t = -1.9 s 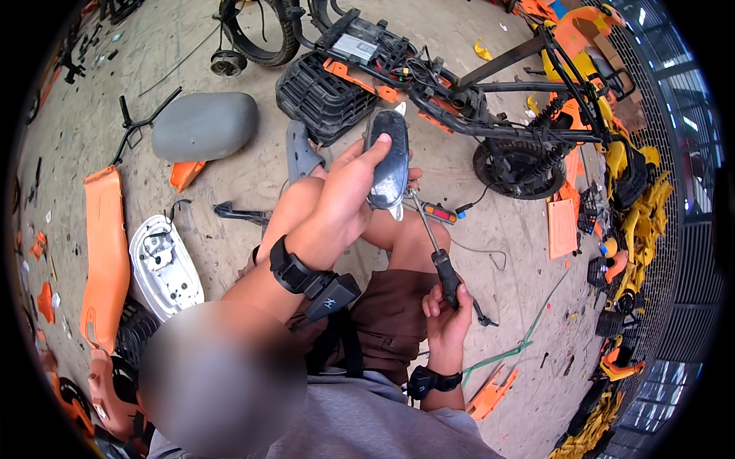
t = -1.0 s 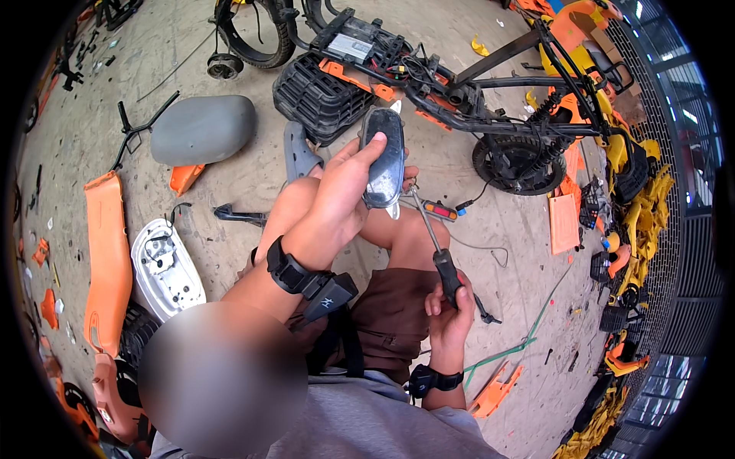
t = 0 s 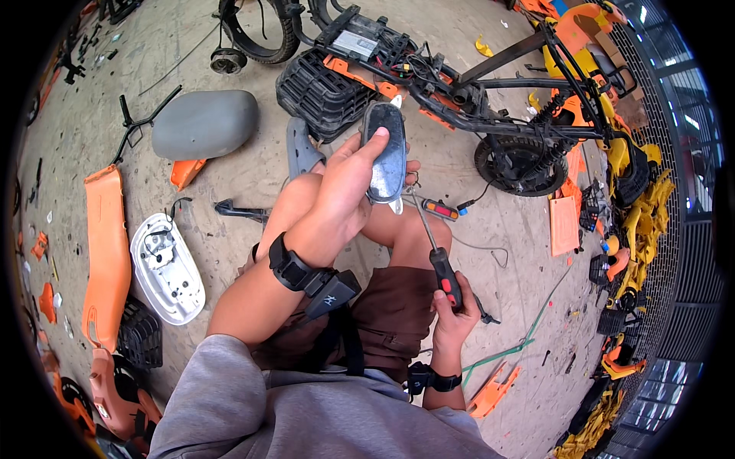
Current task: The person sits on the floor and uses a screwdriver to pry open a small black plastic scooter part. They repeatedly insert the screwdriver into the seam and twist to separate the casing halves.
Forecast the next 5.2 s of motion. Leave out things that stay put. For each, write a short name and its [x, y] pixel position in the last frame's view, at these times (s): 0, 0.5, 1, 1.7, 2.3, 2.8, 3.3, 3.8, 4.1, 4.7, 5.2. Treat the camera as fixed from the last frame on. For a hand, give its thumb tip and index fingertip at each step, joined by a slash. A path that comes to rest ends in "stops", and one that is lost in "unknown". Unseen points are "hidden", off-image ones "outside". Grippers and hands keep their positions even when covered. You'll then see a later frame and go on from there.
screwdriver with black and red handle: [435, 249] [434, 250] [437, 249] [428, 250] [426, 252] [416, 248] [414, 247] [419, 247] [428, 248] stops
right hand: [434, 292]/[450, 274] [433, 293]/[449, 278] [436, 293]/[451, 276] [434, 293]/[442, 270] [446, 292]/[423, 281] [432, 285]/[411, 279] [430, 286]/[412, 268] [434, 288]/[421, 264] [441, 287]/[437, 263] stops

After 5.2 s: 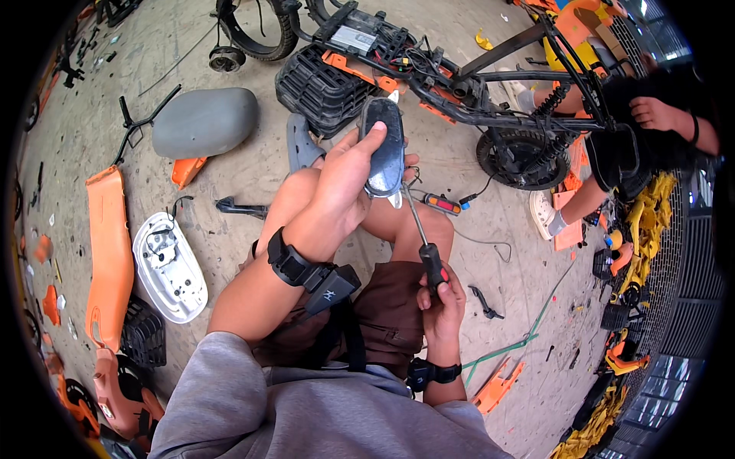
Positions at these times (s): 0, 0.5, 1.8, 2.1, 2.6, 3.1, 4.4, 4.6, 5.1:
black oval plastic scooter part with white tabs: [384, 147] [383, 147] [382, 146] [389, 143] [397, 147] stops
screwdriver with black and red handle: [426, 243] [432, 246] [456, 248] [457, 247] [463, 239] [459, 238] stops
left hand: [380, 124]/[393, 130] [380, 124]/[394, 130] [380, 123]/[391, 129] [391, 126]/[394, 128] [405, 134]/[404, 135] [409, 140]/[405, 136] [404, 136]/[402, 134] stops
right hand: [442, 282]/[437, 260] [459, 286]/[444, 265] [479, 296]/[489, 273] [483, 290]/[491, 270] [505, 273]/[530, 256] [488, 274]/[516, 262] [490, 282]/[540, 253] [489, 280]/[543, 252] [491, 275]/[543, 243]

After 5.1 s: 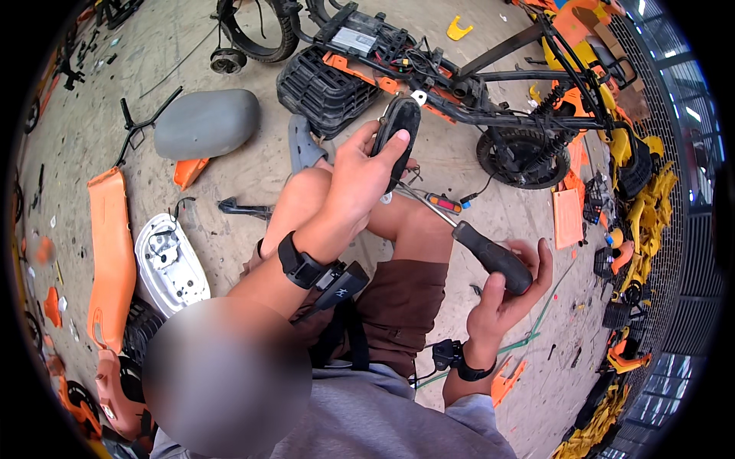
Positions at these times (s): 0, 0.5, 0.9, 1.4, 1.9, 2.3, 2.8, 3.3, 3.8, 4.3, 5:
black oval plastic scooter part with white tabs: [397, 142] [396, 142] [396, 142] [394, 142] [383, 140] [387, 157] [389, 171] [386, 163] [397, 167] [388, 162] [377, 153]
screwdriver with black and red handle: [459, 229] [457, 228] [458, 230] [456, 231] [453, 227] [504, 216] [488, 177] [492, 186] [492, 164] [488, 180] [474, 173]
left hand: [405, 133]/[403, 132] [403, 134]/[400, 131] [405, 134]/[401, 131] [402, 133]/[399, 130] [393, 128]/[393, 128] [391, 136]/[400, 143] [395, 147]/[406, 151] [389, 142]/[401, 149] [399, 144]/[412, 149] [393, 140]/[405, 148] [380, 132]/[387, 137]
right hand: [492, 271]/[544, 240] [486, 270]/[534, 241] [494, 267]/[540, 244] [487, 273]/[545, 245] [474, 271]/[530, 239] [517, 225]/[561, 174] [502, 155]/[517, 103] [508, 160]/[527, 115] [488, 167]/[519, 111] [485, 167]/[519, 109] [478, 162]/[517, 114]

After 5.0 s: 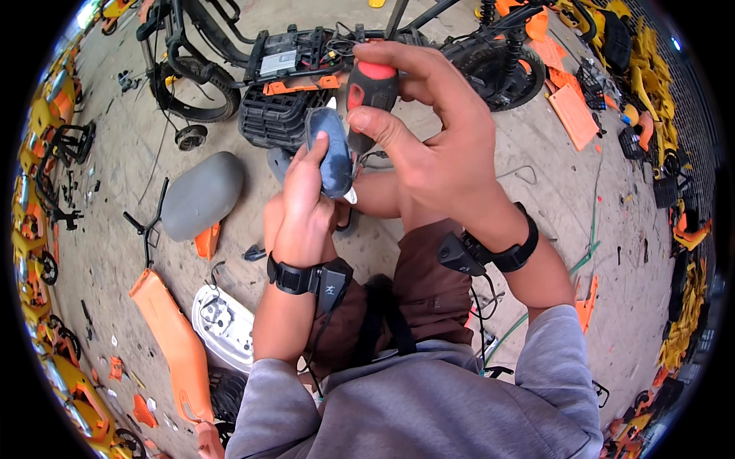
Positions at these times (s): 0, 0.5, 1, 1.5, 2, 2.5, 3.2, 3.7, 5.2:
black oval plastic scooter part with white tabs: [330, 153] [322, 149] [322, 153] [325, 154] [306, 161] [294, 163] [296, 165] [300, 166] [314, 156]
screwdriver with black and red handle: [363, 132] [465, 103] [505, 29] [490, 61] [482, 176] [469, 250] [440, 227] [446, 222] [436, 223]
left hand: [321, 134]/[333, 133] [308, 133]/[322, 132] [309, 138]/[324, 136] [312, 137]/[326, 135] [291, 148]/[318, 146] [286, 161]/[297, 144] [287, 166]/[296, 146] [292, 165]/[302, 146] [298, 147]/[316, 132]
right hand: [363, 119]/[367, 53] [517, 72]/[512, 58] [498, 48]/[501, 46] [470, 68]/[469, 76] [481, 196]/[480, 197] [471, 256]/[477, 256] [442, 234]/[449, 231] [452, 230]/[456, 227] [482, 223]/[454, 229]

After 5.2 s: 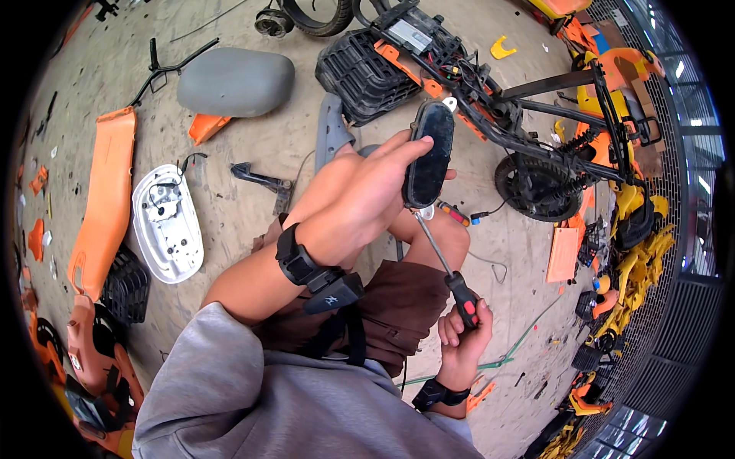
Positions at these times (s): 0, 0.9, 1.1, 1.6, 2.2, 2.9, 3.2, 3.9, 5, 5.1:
left hand: [429, 139]/[442, 137] [429, 140]/[445, 143] [427, 140]/[442, 152] [428, 142]/[446, 153] [423, 149]/[441, 160] [417, 146]/[436, 158] [423, 148]/[439, 163] [424, 146]/[441, 158] [420, 153]/[436, 161] [421, 153]/[438, 161]
right hand: [487, 300]/[461, 289] [479, 308]/[466, 290] [475, 314]/[466, 292] [471, 317]/[469, 291] [469, 316]/[468, 290] [466, 317]/[468, 291] [460, 316]/[465, 292] [464, 315]/[467, 292] [496, 326]/[500, 304] [498, 321]/[501, 301]

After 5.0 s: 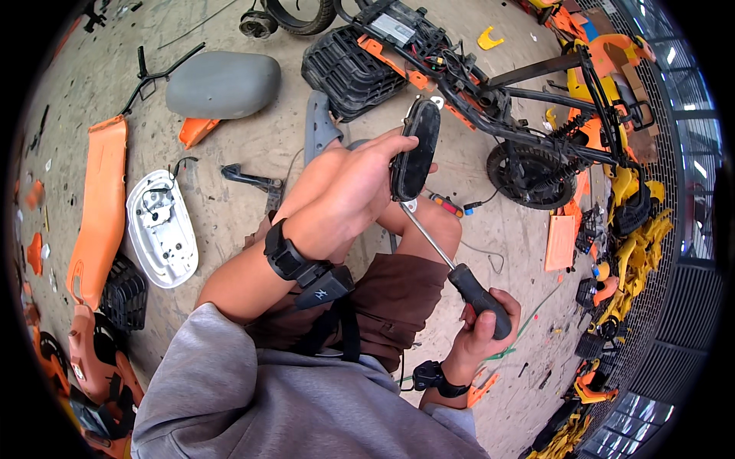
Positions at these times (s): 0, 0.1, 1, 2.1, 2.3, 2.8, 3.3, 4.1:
screwdriver with black and red handle: [455, 269] [455, 268] [463, 257] stops
left hand: [402, 141]/[420, 149] [403, 141]/[421, 149] [423, 144]/[437, 143] [423, 144]/[435, 143] [425, 145]/[434, 144] [426, 145]/[438, 147] [425, 146]/[436, 146] [426, 143]/[432, 144]
right hand: [490, 314]/[493, 292] [492, 309]/[495, 289] [502, 290]/[558, 280] [531, 325]/[560, 301] [533, 325]/[560, 300] [538, 333]/[554, 301] [536, 330]/[554, 304] [530, 333]/[550, 308]

